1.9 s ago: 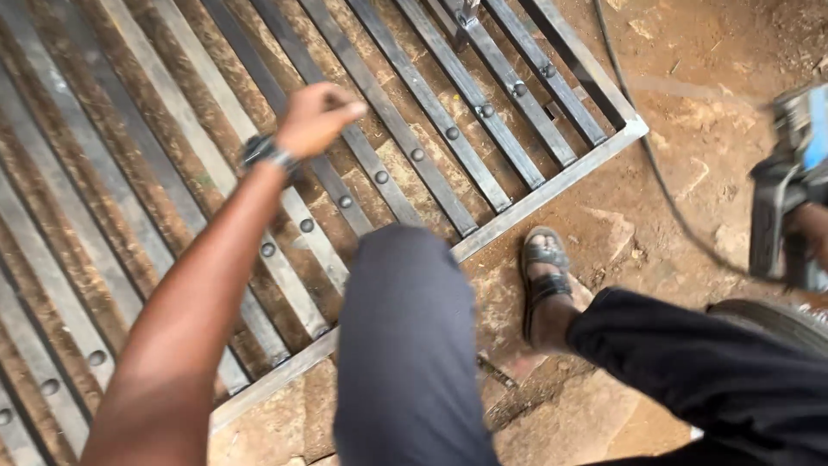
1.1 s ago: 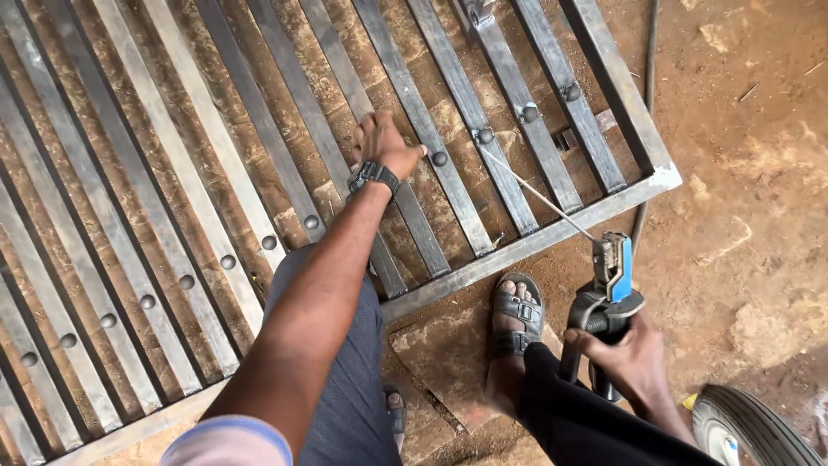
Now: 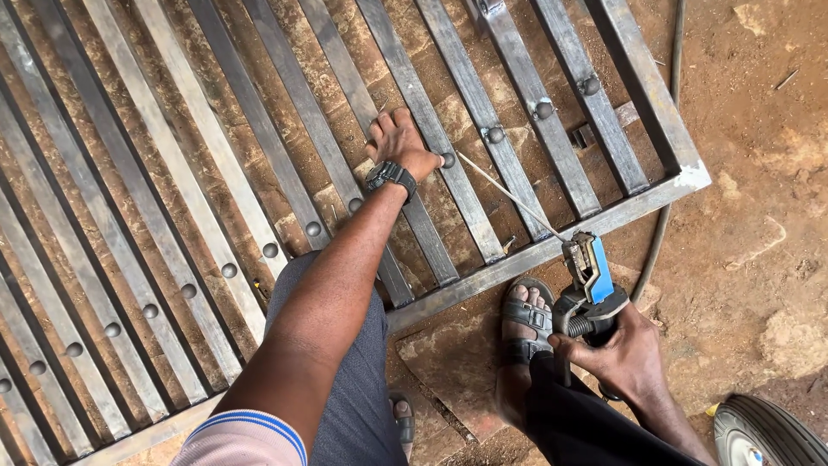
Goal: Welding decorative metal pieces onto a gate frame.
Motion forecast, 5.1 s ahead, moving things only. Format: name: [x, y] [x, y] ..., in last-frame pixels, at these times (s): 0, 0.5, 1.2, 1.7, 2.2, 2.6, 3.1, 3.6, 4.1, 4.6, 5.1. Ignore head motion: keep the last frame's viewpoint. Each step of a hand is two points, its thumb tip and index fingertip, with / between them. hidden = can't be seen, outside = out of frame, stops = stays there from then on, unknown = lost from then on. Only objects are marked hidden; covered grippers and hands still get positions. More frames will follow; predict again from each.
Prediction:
blue and black welding electrode holder with rod: [591, 295] [590, 296] [596, 299] [600, 298] [609, 295] [597, 311] [538, 339] [506, 313] [501, 304] stops
left hand: [443, 162]/[402, 113] [437, 165]/[405, 113] [457, 153]/[403, 110] [441, 151]/[408, 115] [446, 159]/[407, 111] [444, 159]/[412, 112] [451, 153]/[421, 105] [312, 61]/[247, 24] [314, 63]/[270, 56] [323, 65]/[276, 57] [375, 116]/[342, 97]
right hand: [560, 343]/[590, 307] [559, 343]/[590, 305] [565, 347]/[590, 306] [568, 346]/[603, 308] [567, 339]/[600, 300] [577, 356]/[618, 295] [568, 381]/[580, 328] [517, 346]/[528, 295] [510, 337]/[524, 287] stops

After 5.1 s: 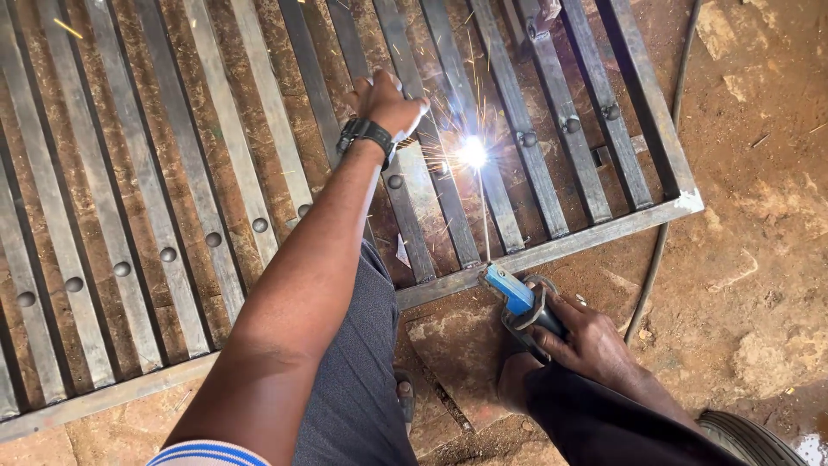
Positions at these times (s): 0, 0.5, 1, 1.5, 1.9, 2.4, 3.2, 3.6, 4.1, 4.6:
blue and black welding electrode holder with rod: [524, 303] [602, 271] [652, 279] [592, 270] [583, 272] [582, 272] [585, 271] [581, 273] [603, 282] [523, 318]
left hand: [426, 107]/[393, 86] [423, 149]/[410, 133] [428, 168]/[418, 166] [429, 171]/[419, 169] [434, 175]/[416, 167] [422, 163]/[399, 150] [440, 175]/[408, 152] [434, 165]/[408, 147] [434, 161]/[421, 145] [440, 158]/[419, 135]
right hand: [537, 335]/[550, 292] [602, 315]/[640, 256] [651, 299]/[638, 289] [559, 327]/[600, 281] [551, 328]/[588, 290] [549, 330]/[585, 271] [557, 332]/[601, 267] [556, 334]/[602, 260] [594, 326]/[617, 299] [546, 349]/[544, 305]

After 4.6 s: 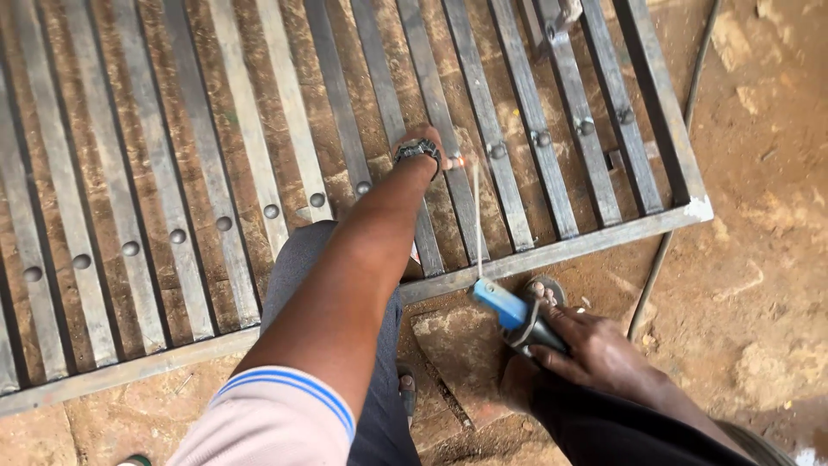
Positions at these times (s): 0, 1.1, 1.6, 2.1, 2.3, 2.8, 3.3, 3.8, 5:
blue and black welding electrode holder with rod: [520, 320] [488, 313] [490, 313] [488, 310] [493, 318] [642, 254] [564, 271] [545, 270] [540, 283]
left hand: [443, 160]/[423, 137] [395, 42]/[373, 36] [396, 48]/[375, 42] [417, 74]/[395, 67] [410, 82]/[394, 80] [392, 163]/[388, 157] [394, 188]/[388, 180] [407, 188]/[389, 180] [398, 175]/[391, 171]
right hand: [541, 350]/[541, 307] [507, 346]/[513, 296] [511, 349]/[517, 299] [509, 345]/[515, 297] [510, 354]/[507, 290] [630, 291]/[643, 262] [541, 328]/[573, 284] [528, 335]/[561, 280] [525, 340]/[555, 259]

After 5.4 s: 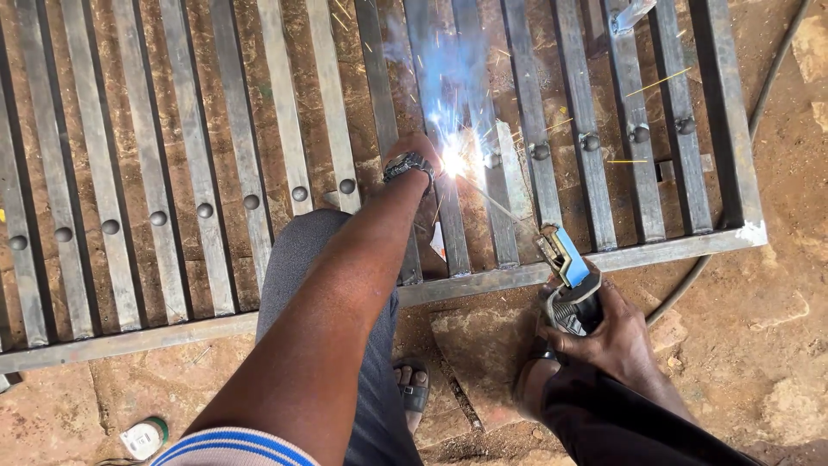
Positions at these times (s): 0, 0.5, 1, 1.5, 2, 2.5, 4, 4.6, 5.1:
blue and black welding electrode holder with rod: [572, 278] [588, 273] [571, 238] [466, 308] [458, 303] [462, 300] [595, 220] [547, 226] [520, 242]
left hand: [436, 157]/[419, 146] [433, 148]/[418, 137] [431, 146]/[421, 139] [388, 19]/[366, 10] [364, 15]/[344, 7] [366, 14]/[345, 9] [373, 144]/[364, 136] [389, 155]/[370, 145] [392, 158]/[370, 147]
right hand: [544, 337]/[581, 269] [552, 328]/[592, 272] [595, 296]/[599, 235] [505, 346]/[497, 303] [491, 340]/[478, 285] [492, 338]/[488, 281] [574, 268]/[597, 236] [535, 277]/[557, 246] [513, 299]/[532, 252]

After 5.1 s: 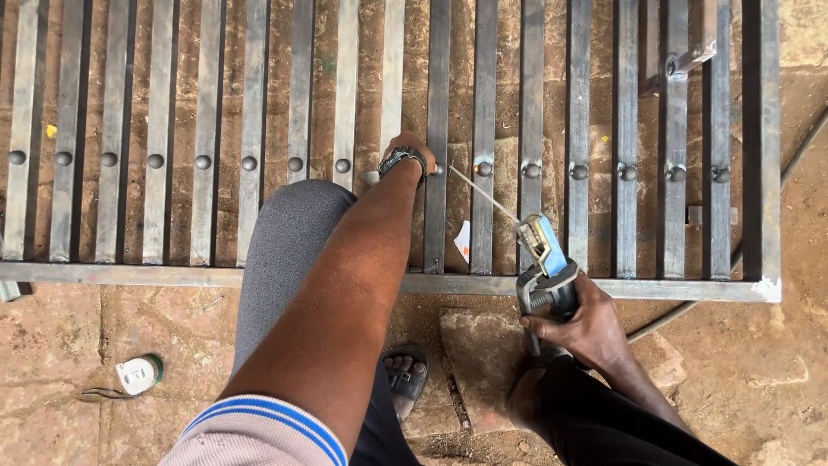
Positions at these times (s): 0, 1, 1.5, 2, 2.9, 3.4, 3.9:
left hand: [435, 167]/[415, 152] [424, 151]/[412, 145] [431, 155]/[410, 136] [443, 159]/[421, 148] [465, 146]/[452, 136] [482, 138]/[476, 126] outside

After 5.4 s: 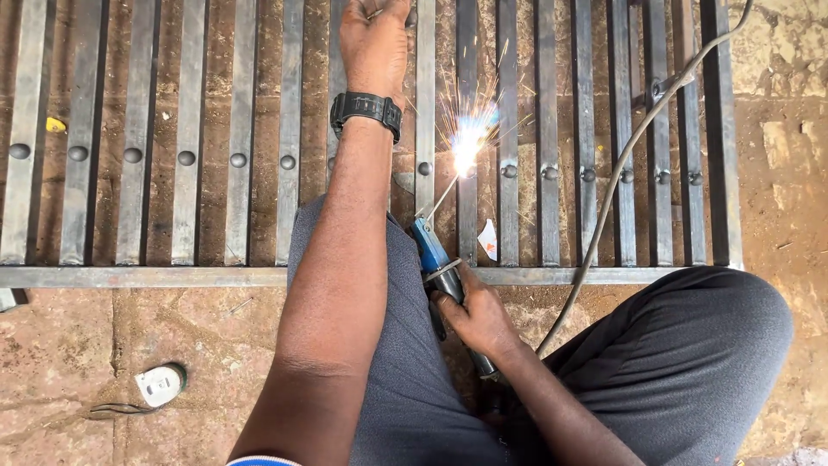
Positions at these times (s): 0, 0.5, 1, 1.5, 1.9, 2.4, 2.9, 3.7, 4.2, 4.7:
blue and black welding electrode holder with rod: [437, 263] [435, 261] [434, 264] [516, 226] [541, 263] [501, 254] [497, 256] [500, 256] [507, 257] [514, 257]
left hand: outside outside [430, 14]/[420, 22] [436, 124]/[418, 122] [411, 164]/[405, 157] [415, 163]/[401, 158] [410, 169]/[399, 161] [417, 164]/[399, 124] [434, 146]/[397, 119] [414, 158]/[400, 152]
right hand: [442, 300]/[467, 262] [441, 298]/[465, 260] [440, 301]/[464, 264] [502, 291]/[527, 250] [541, 273]/[532, 268] [462, 282]/[500, 271] [463, 285]/[487, 278] [466, 285]/[490, 278] [474, 282]/[492, 275] [491, 272]/[499, 270]

